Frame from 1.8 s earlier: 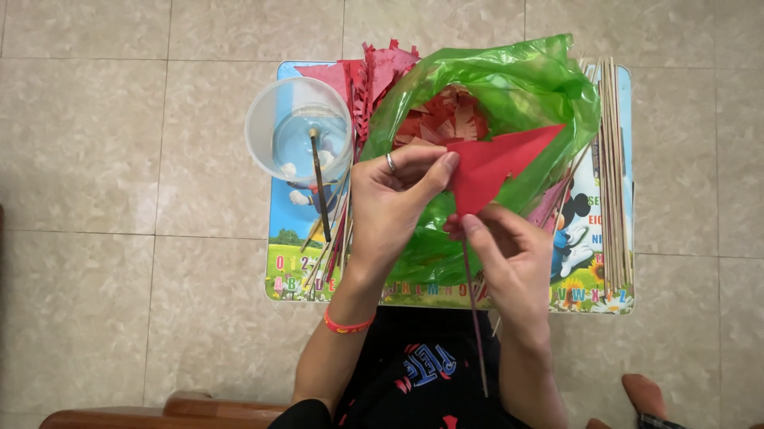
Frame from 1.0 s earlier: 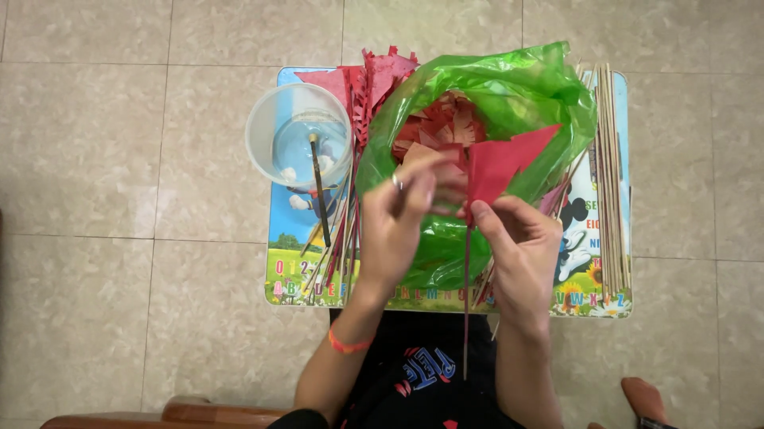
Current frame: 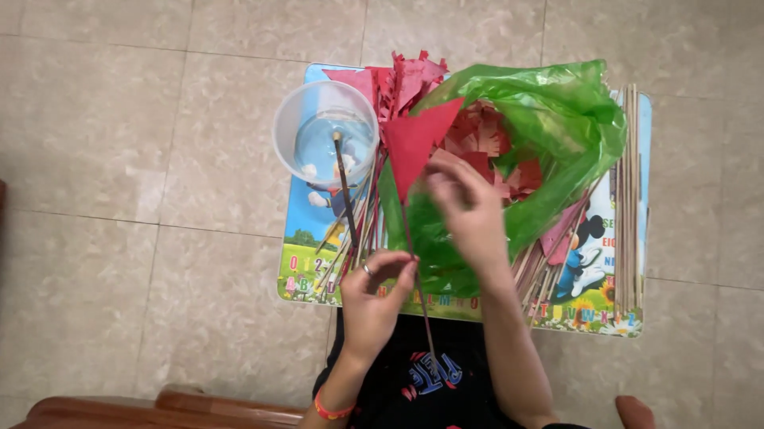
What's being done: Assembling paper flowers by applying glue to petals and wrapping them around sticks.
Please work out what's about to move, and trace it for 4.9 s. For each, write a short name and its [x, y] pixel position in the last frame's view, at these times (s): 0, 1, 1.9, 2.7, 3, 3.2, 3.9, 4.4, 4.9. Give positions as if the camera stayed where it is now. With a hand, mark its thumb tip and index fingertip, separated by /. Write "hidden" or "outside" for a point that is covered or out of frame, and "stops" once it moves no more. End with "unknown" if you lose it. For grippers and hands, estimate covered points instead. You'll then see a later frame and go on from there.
red paper flag on a stick: [413, 143] [427, 82] stops
glue brush: [346, 191] [346, 191] [346, 191] [346, 191] [346, 191] [346, 191] [346, 191] [400, 161] [427, 178]
thin bamboo stick: hidden hidden [624, 205] [720, 218] [673, 283] [651, 299] [329, 272] [332, 211] [342, 215]
left hand: [415, 270]/[413, 260] [389, 196]/[386, 169] [432, 270]/[441, 251] [462, 277]/[474, 251] [525, 293]/[531, 256] [539, 341]/[552, 315] [334, 283]/[350, 280] [333, 242]/[326, 215] [339, 245]/[337, 217]
right hand: [447, 176]/[424, 176] [537, 231]/[529, 217] [589, 192]/[591, 191] [735, 205]/[728, 217] [682, 265]/[666, 261] [692, 286]/[670, 270] [381, 230]/[364, 165] [403, 159]/[390, 156] [460, 167]/[424, 171]

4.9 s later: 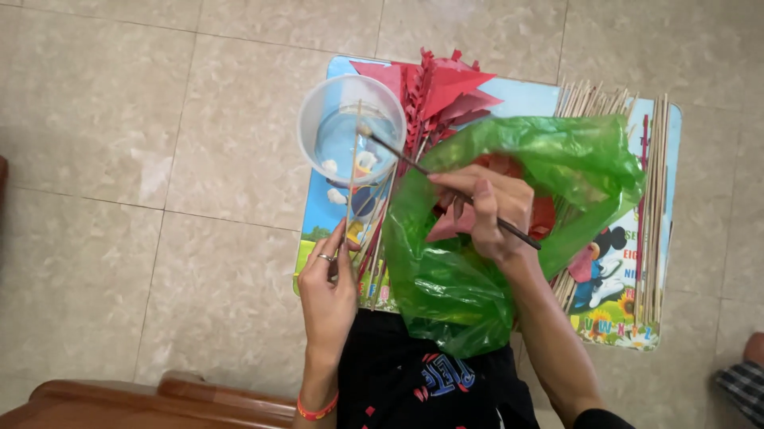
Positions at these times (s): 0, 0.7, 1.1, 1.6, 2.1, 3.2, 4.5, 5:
glue brush: [449, 188] [452, 206] [441, 187] [442, 167] [435, 176] [437, 151] stops
thin bamboo stick: [350, 214] [349, 212] [352, 211] [349, 210] [345, 212] [490, 199] [481, 198] [470, 195]
red and pink paper triangle: [452, 223] [452, 223] [452, 223] [452, 223] [452, 223] [452, 211] [481, 264] [466, 263]
left hand: [345, 246]/[344, 216] [344, 248]/[351, 219] [348, 248]/[353, 220] [345, 249]/[351, 222] [345, 249]/[349, 221] [446, 301]/[453, 267] [464, 271]/[471, 245] [442, 273]/[451, 254]
right hand: [485, 179]/[442, 177] [487, 199]/[443, 197] [478, 180]/[434, 180] [478, 161]/[436, 159] [476, 170]/[432, 170] [462, 232]/[463, 190] [474, 278]/[479, 252] [490, 265]/[502, 220]

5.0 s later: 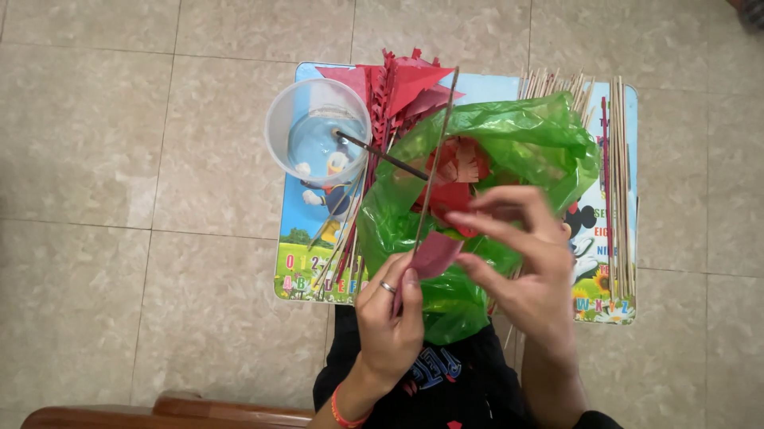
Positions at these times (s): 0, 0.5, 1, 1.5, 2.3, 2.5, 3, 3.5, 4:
thin bamboo stick: [431, 191] [498, 218] [474, 260] [469, 265] [462, 270] [461, 271] [456, 274] [458, 269] [452, 287]
red and pink paper triangle: [432, 257] [421, 256] [406, 219] [400, 215] [389, 223] [393, 235] [455, 217] [461, 189] [474, 183]
left hand: [411, 270]/[418, 250] [401, 273]/[414, 243] [366, 218]/[384, 195] [366, 210]/[380, 193] [385, 228]/[394, 200] [402, 236]/[411, 192] [415, 222]/[418, 208] [426, 216]/[422, 199] [436, 216]/[431, 205]
right hand: [451, 258]/[457, 212] [505, 198]/[489, 205] [475, 268]/[465, 254] [466, 268]/[457, 253] [464, 278]/[453, 262] [460, 276]/[449, 262] [457, 281]/[446, 267] [456, 272]/[444, 258] [445, 241]/[442, 235]

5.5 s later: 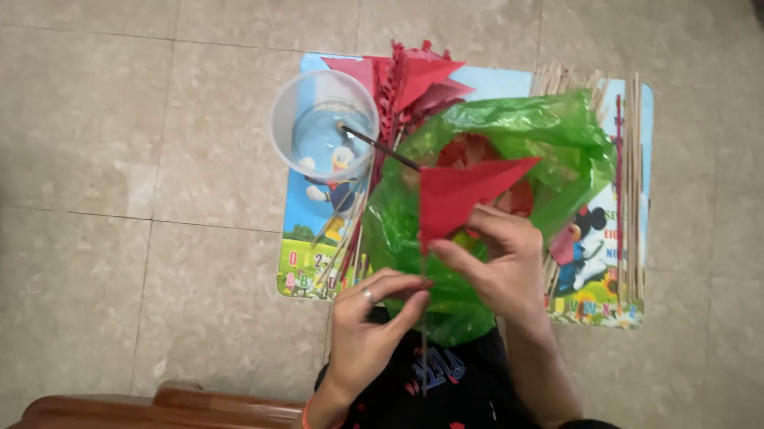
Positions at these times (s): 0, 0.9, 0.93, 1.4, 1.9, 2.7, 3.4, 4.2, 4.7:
green plastic bag of paper pieces: [487, 209] [530, 247] [532, 248] [526, 232] [494, 218] [495, 210] stops
thin bamboo stick: [424, 284] [499, 220] [494, 213] hidden hidden hidden hidden hidden hidden
red and pink paper triangle: [460, 194] [548, 167] [545, 154] [462, 88] stops
pink paper triangle with small holes: [562, 245] [562, 245] [562, 245] [562, 245] [562, 245] [588, 244] [503, 240] [460, 213] [460, 213]
left hand: [424, 296]/[423, 281] [487, 227]/[493, 211] [483, 215]/[489, 202] [430, 197]/[428, 157] [420, 219]/[422, 197] [436, 242]/[447, 220] [509, 272]/[503, 244] [427, 230]/[424, 213] [426, 253]/[432, 240]
right hand: [436, 243]/[439, 218] [513, 221]/[510, 228] [514, 222]/[511, 224] [502, 221]/[484, 196] [495, 189]/[477, 157] [583, 235]/[601, 208] [513, 276]/[525, 233] [561, 237]/[570, 236] [578, 245]/[583, 243]

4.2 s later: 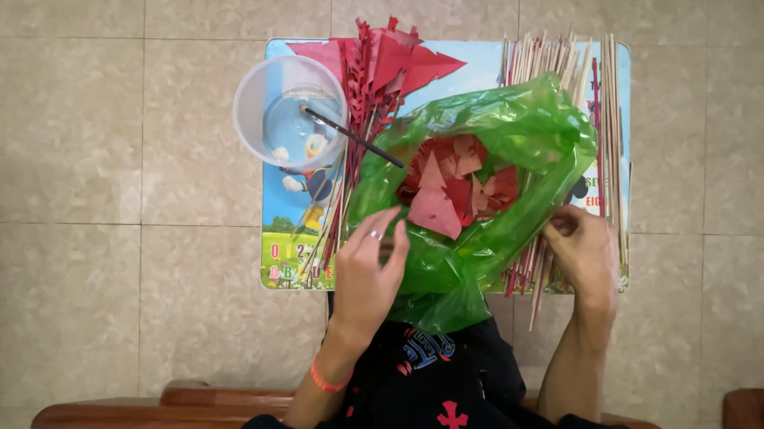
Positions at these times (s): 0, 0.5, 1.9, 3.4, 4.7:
glue brush: [352, 137] [352, 137] [352, 137] [392, 158] [373, 138]
red-sided bamboo stick: hidden [551, 239] [380, 202] [311, 201] [312, 215]
left hand: [403, 226]/[398, 208] [401, 251]/[407, 237] [393, 237]/[399, 206] [311, 225]/[313, 197] [312, 233]/[312, 209]
right hand: [543, 218]/[553, 215] [561, 224]/[565, 222] [628, 217]/[630, 215] [432, 132]/[402, 142] [407, 126]/[382, 133]

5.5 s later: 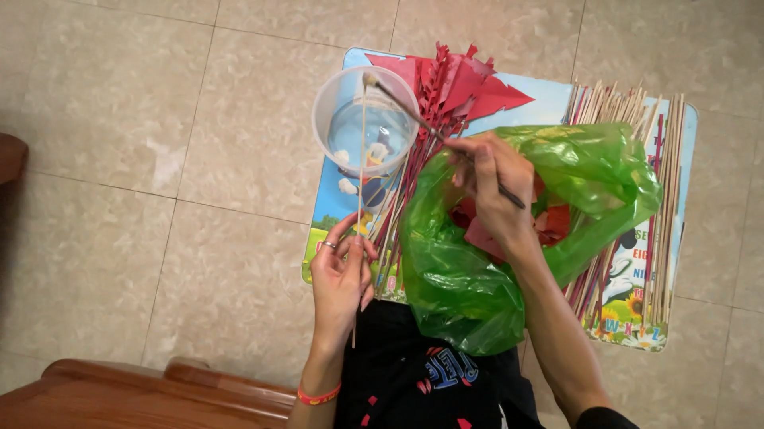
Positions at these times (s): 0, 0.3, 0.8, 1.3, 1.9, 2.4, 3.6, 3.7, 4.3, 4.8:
glue brush: [445, 142] [446, 178] [454, 184] [449, 145] [385, 171] stops
pink paper triangle with small holes: [481, 234] [481, 234] [481, 234] [481, 234] [481, 234] [507, 214] [550, 239] [547, 231] [517, 171] [521, 169]
red-sided bamboo stick: [359, 212] [359, 214] [357, 212] [356, 212] [480, 283] [671, 248] [604, 233] [649, 199] [536, 267] [503, 269]
left hand: [357, 239]/[359, 213] [358, 237]/[359, 211] [352, 237]/[361, 212] [353, 238]/[367, 219] [459, 302]/[469, 279] [483, 218]/[460, 210] [500, 254]/[502, 225] [505, 263]/[508, 227] [476, 207]/[477, 200] [476, 205]/[482, 193]
right hand: [482, 141]/[452, 141] [483, 177]/[453, 177] [492, 182]/[459, 183] [485, 143]/[453, 142] [507, 285]/[490, 253] [630, 287]/[593, 285] [540, 237]/[541, 232] [551, 230]/[549, 229] [538, 276]/[491, 274] [510, 280]/[474, 288]

